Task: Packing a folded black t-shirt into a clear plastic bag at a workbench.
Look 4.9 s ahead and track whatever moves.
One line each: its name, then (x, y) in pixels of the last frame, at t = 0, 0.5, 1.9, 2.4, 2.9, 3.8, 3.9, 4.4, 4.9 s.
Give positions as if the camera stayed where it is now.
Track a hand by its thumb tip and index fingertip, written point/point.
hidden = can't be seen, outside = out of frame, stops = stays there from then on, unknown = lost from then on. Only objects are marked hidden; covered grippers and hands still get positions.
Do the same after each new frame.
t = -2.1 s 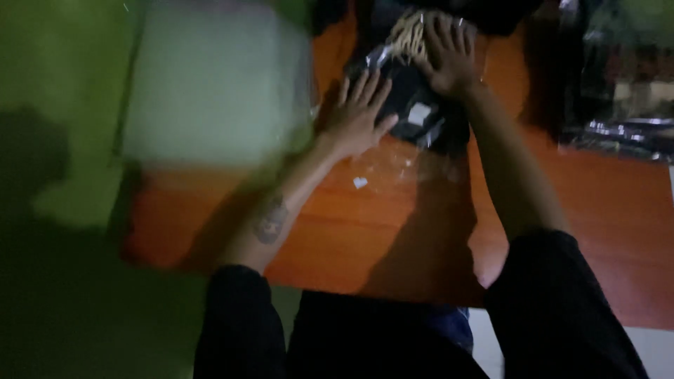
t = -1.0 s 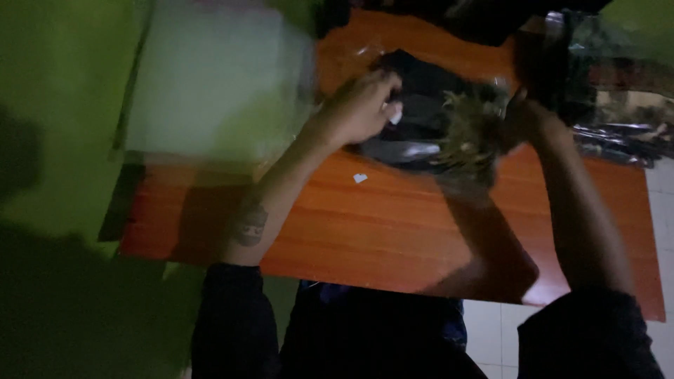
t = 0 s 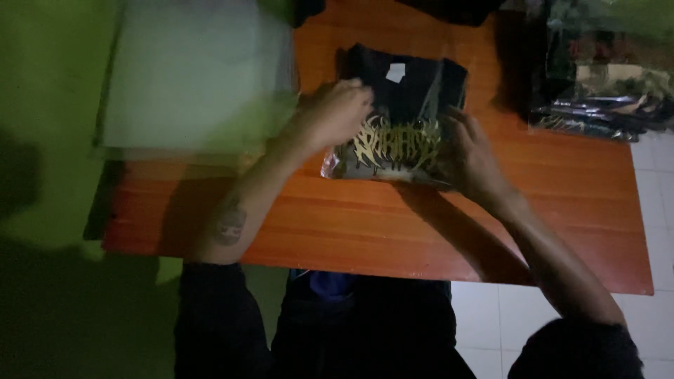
left hand: (381, 112)/(378, 95) (398, 154)/(384, 115) (389, 149)/(369, 103) (375, 117)/(359, 91) (391, 75)/(380, 42) (384, 61)/(372, 32) (382, 58)/(370, 31) (362, 51)/(346, 23) (342, 24)/(344, 30)
right hand: (443, 145)/(449, 114) (406, 150)/(414, 118) (409, 144)/(432, 108) (427, 131)/(437, 97) (434, 82)/(456, 50) (446, 70)/(461, 47) (441, 73)/(457, 53) (487, 52)/(497, 38) (505, 52)/(508, 51)

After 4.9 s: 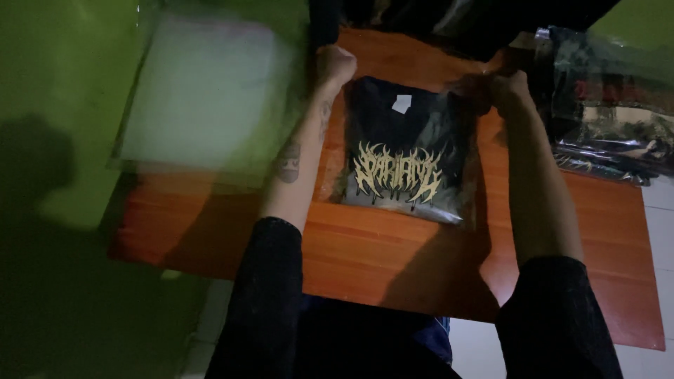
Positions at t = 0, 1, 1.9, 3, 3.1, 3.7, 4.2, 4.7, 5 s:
left hand: (348, 60)/(349, 65) (360, 67)/(359, 64) (360, 65)/(360, 60) (355, 71)/(350, 70) (347, 67)/(349, 69) (351, 82)/(345, 61) (352, 88)/(341, 73) (351, 91)/(353, 89) (372, 100)/(352, 116)
right hand: (497, 90)/(500, 89) (491, 74)/(499, 63) (480, 81)/(493, 58) (470, 98)/(472, 95) (475, 99)/(474, 96) (468, 112)/(468, 98) (474, 115)/(478, 98) (465, 118)/(466, 108) (459, 112)/(458, 109)

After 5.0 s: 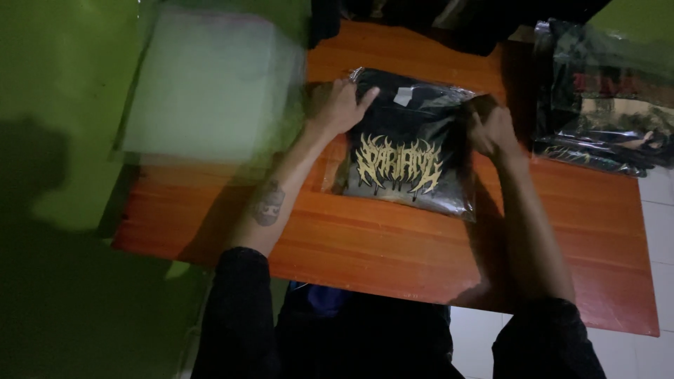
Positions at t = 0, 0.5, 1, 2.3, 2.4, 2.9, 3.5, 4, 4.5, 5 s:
left hand: (376, 91)/(356, 108) (387, 110)/(356, 80) (386, 109)/(358, 82) (376, 108)/(378, 83) (369, 109)/(369, 79) (369, 102)/(379, 67) (402, 99)/(386, 79) (401, 115)/(383, 78) stops
right hand: (468, 105)/(468, 101) (427, 110)/(466, 86) (425, 110)/(463, 83) (442, 109)/(458, 78) (435, 114)/(446, 79) (428, 109)/(459, 87) (424, 108)/(457, 84) (417, 114)/(452, 83) (419, 115)/(454, 84) (417, 119)/(452, 89)

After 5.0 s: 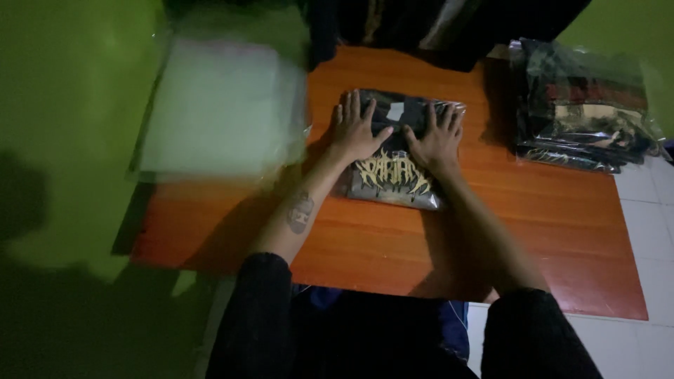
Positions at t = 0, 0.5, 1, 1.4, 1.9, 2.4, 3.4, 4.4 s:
left hand: (390, 127)/(372, 96) (390, 121)/(369, 87) (387, 119)/(367, 91) (388, 125)/(368, 95) (374, 123)/(364, 101) (372, 125)/(354, 96) (372, 124)/(348, 94) (352, 116)/(337, 96)
right hand: (403, 128)/(434, 99) (404, 120)/(436, 94) (402, 123)/(432, 93) (402, 125)/(431, 96) (426, 126)/(433, 108) (428, 131)/(442, 107) stops

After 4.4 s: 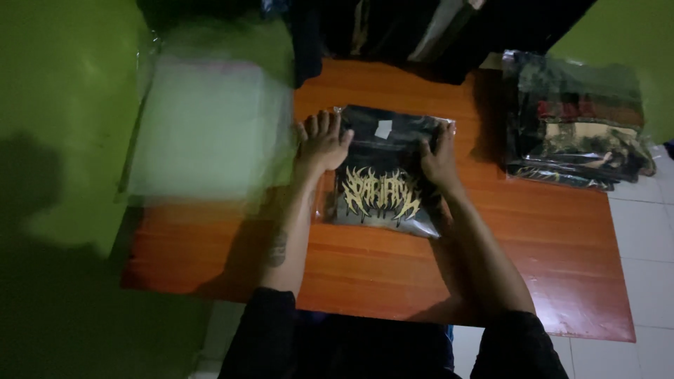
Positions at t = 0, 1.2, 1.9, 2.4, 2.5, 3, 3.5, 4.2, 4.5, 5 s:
black t-shirt in clear plastic bag: (388, 171) (391, 170) (389, 161) (382, 161) stops
left hand: (349, 130)/(333, 109) (348, 133)/(343, 143) (361, 123)/(360, 101) (341, 123)/(338, 105) (338, 123)/(334, 107) (342, 126)/(337, 101) (343, 128)/(353, 128) (354, 133)/(339, 122) (355, 132)/(340, 116) (338, 125)/(335, 124)
right hand: (424, 141)/(446, 120) (454, 140)/(463, 139) (448, 152)/(450, 144) (448, 145)/(459, 127) (444, 142)/(455, 128) (422, 143)/(428, 140) (418, 144)/(416, 135) (374, 162)/(386, 134) (396, 146)/(413, 125) (438, 134)/(442, 130)

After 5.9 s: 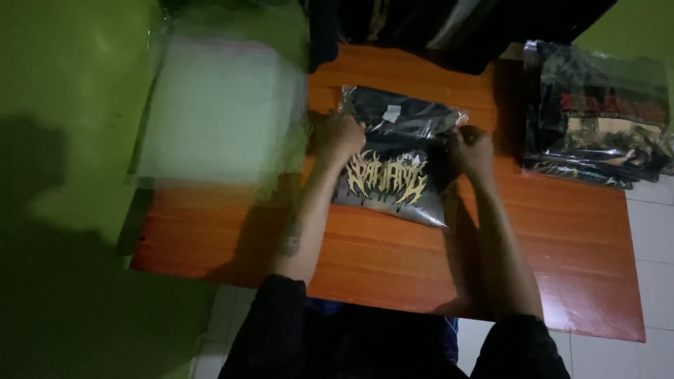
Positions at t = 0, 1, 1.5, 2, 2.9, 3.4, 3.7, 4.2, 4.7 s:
black t-shirt in clear plastic bag: (395, 155) (393, 155) (393, 155) (393, 155) (399, 141) (401, 140) (401, 139) (400, 143) (402, 145)
left hand: (360, 126)/(353, 142) (345, 119)/(331, 118) (343, 119)/(329, 123) (348, 117)/(341, 123) (350, 107)/(353, 95) (351, 102)/(353, 94) (373, 105)/(356, 95) (371, 112)/(357, 87) (370, 110)/(355, 85)
right hand: (454, 128)/(456, 131) (463, 138)/(478, 129) (462, 130)/(459, 145) (458, 141)/(454, 141) (485, 116)/(458, 121) (452, 127)/(454, 129) (454, 124)/(455, 123) (449, 128)/(441, 132) (452, 131)/(444, 132)

